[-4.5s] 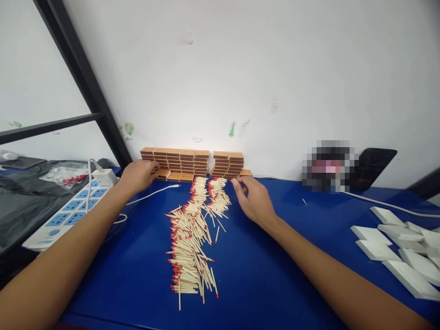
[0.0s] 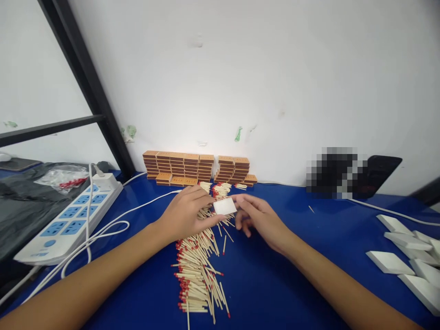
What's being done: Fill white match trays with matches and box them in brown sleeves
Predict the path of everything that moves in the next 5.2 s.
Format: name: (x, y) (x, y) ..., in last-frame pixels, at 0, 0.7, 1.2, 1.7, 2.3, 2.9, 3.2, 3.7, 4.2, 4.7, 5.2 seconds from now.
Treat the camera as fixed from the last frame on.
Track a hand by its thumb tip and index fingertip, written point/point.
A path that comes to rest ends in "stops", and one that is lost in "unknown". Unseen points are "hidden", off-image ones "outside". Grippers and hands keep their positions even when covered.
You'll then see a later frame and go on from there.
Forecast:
white match tray: (225, 206) (220, 206) (220, 208) (221, 211) (230, 220) (231, 224) (231, 227) (228, 216) (226, 215) (226, 214) (229, 220)
red-tipped match: hidden hidden hidden (242, 196) (250, 204) (232, 225) (230, 230) hidden hidden hidden hidden
red-tipped match: hidden hidden hidden hidden (251, 210) (251, 210) (251, 210) (251, 210) (251, 211) (252, 211) (237, 217)
left hand: (224, 218)/(219, 204) (218, 216)/(213, 204) (219, 218)/(214, 207) (221, 221)/(215, 208) (228, 233)/(223, 216) (230, 240)/(227, 218) (231, 242)/(229, 220) (225, 230)/(224, 211) (224, 227)/(221, 209) (223, 227)/(220, 210) (227, 235)/(223, 214)
right hand: (237, 197)/(230, 201) (245, 190)/(244, 190) (245, 190)/(244, 189) (248, 196)/(250, 198) (256, 205)/(257, 208) (242, 226)/(238, 226) (240, 231)/(233, 229) (255, 208)/(255, 209) (258, 210)/(258, 214) (259, 210)/(260, 212) (247, 215)/(248, 218)

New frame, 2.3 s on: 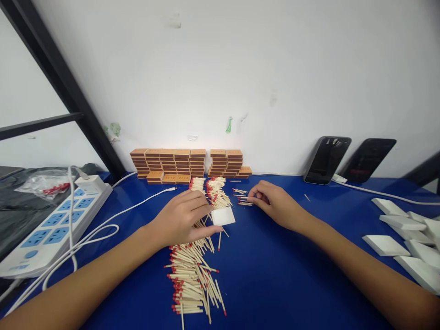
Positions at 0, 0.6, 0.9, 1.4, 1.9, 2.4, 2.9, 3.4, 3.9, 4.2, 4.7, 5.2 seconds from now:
red-tipped match: (244, 198) (225, 221) (223, 227) hidden hidden hidden hidden hidden hidden hidden hidden hidden
red-tipped match: (245, 204) (245, 204) (245, 204) (245, 204) (245, 206) (246, 205) (230, 213) hidden hidden hidden hidden hidden
left hand: (221, 230)/(215, 213) (223, 237)/(219, 215) (224, 239)/(221, 217) (218, 227)/(216, 207) (216, 224)/(213, 205) (215, 224)/(212, 206) (220, 232)/(215, 211) (220, 235)/(218, 212) (218, 228)/(212, 211) (217, 226)/(213, 209) (220, 230)/(212, 212) (223, 234)/(218, 215)
right hand: (250, 198)/(251, 201) (235, 221)/(231, 222) (232, 227)/(227, 225) (249, 202)/(250, 203) (253, 204)/(253, 208) (253, 204)/(254, 205) (240, 210)/(241, 213) (237, 215)/(237, 215) (246, 200)/(248, 203) (244, 197)/(246, 198) (241, 202)/(241, 205) (242, 197)/(243, 195)

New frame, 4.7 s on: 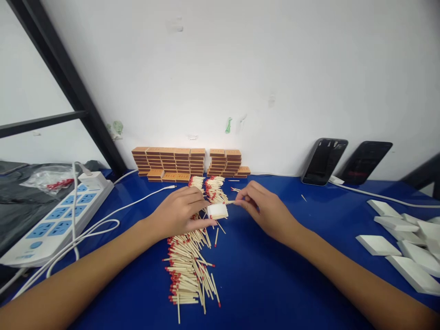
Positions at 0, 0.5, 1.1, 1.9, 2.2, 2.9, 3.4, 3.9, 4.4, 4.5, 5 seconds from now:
white match tray: (217, 212) (221, 216) (221, 213) (219, 213) (217, 213) (217, 214) (216, 214) (214, 212) (216, 213) (216, 213) (211, 202)
red-tipped match: (234, 181) (234, 181) (234, 181) (234, 181) (234, 181) (234, 181) (234, 181) (232, 183) (219, 209) (217, 211) hidden
left hand: (216, 226)/(210, 209) (219, 230)/(215, 212) (219, 225)/(216, 209) (217, 225)/(211, 210) (217, 225)/(210, 212) (217, 226)/(208, 213) (217, 226)/(207, 213) (216, 225)/(204, 213) (218, 227)/(210, 211) (218, 227)/(211, 212) (210, 212)/(204, 204)
right hand: (238, 200)/(238, 203) (240, 195)/(240, 194) (243, 192)/(244, 195) (246, 193)/(246, 196) (244, 197)/(243, 200) (246, 190)/(247, 188) (239, 182)/(240, 183) (237, 182)/(240, 185) (227, 209)/(228, 213) (224, 211)/(224, 214) (222, 228)/(226, 228)

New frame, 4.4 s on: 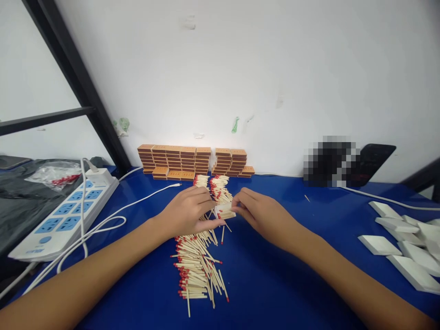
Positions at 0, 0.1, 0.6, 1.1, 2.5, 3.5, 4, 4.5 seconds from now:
white match tray: (225, 211) (225, 211) (219, 200) (220, 202) (227, 211) (220, 199) (220, 199) (220, 202)
red-tipped match: (223, 235) (223, 235) (223, 235) (223, 235) (230, 211) hidden hidden hidden
left hand: (227, 225)/(218, 209) (226, 224)/(219, 210) (218, 209)/(211, 201) (220, 213)/(212, 203) (225, 222)/(221, 206) (218, 208)/(214, 197) (219, 211)/(213, 199) (221, 212)/(214, 201)
right hand: (235, 208)/(235, 211) (232, 209)/(232, 212) (229, 225)/(233, 226) (235, 226)/(238, 232) (240, 212)/(237, 211) (235, 217)/(236, 220) (235, 217)/(237, 220) (238, 216)/(240, 215)

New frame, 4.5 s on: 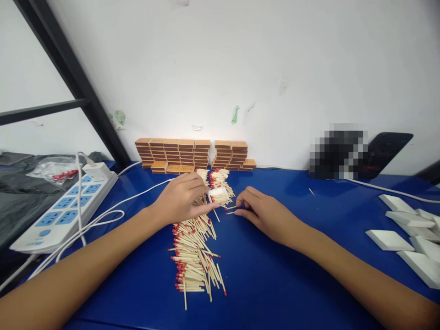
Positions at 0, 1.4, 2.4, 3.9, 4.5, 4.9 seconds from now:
white match tray: (218, 195) (215, 186) (216, 188) (217, 194) stops
left hand: (218, 206)/(212, 194) (214, 195)/(209, 186) (217, 199)/(211, 188) (215, 203)/(210, 192) stops
right hand: (238, 209)/(239, 209) (223, 215)/(221, 208) (225, 224)/(225, 225) (229, 217)/(230, 215) (229, 218)/(230, 221) (228, 216)/(229, 219)

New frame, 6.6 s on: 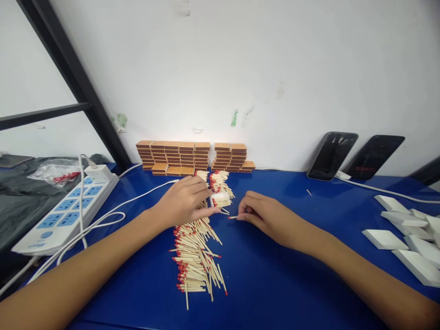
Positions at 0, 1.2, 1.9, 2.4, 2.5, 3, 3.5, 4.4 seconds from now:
white match tray: (221, 200) (217, 192) (221, 194) (214, 184) (214, 184) (215, 185) (214, 186) (225, 201)
red-tipped match: hidden (219, 217) (226, 198) hidden hidden hidden hidden hidden
red-tipped match: hidden hidden hidden (217, 206) (217, 207) (217, 210) (219, 212) (229, 201)
left hand: (219, 212)/(213, 197) (217, 202)/(211, 191) (221, 206)/(215, 194) (215, 193)/(205, 186) (215, 193)/(205, 186) (215, 194)/(206, 187) (215, 195)/(206, 187) (222, 213)/(218, 199)
right hand: (239, 213)/(242, 218) (229, 214)/(229, 218) (236, 199)/(233, 201) (227, 206)/(227, 208) (228, 207)/(229, 209) (226, 210)/(226, 211) (230, 210)/(230, 212) (237, 202)/(235, 202)

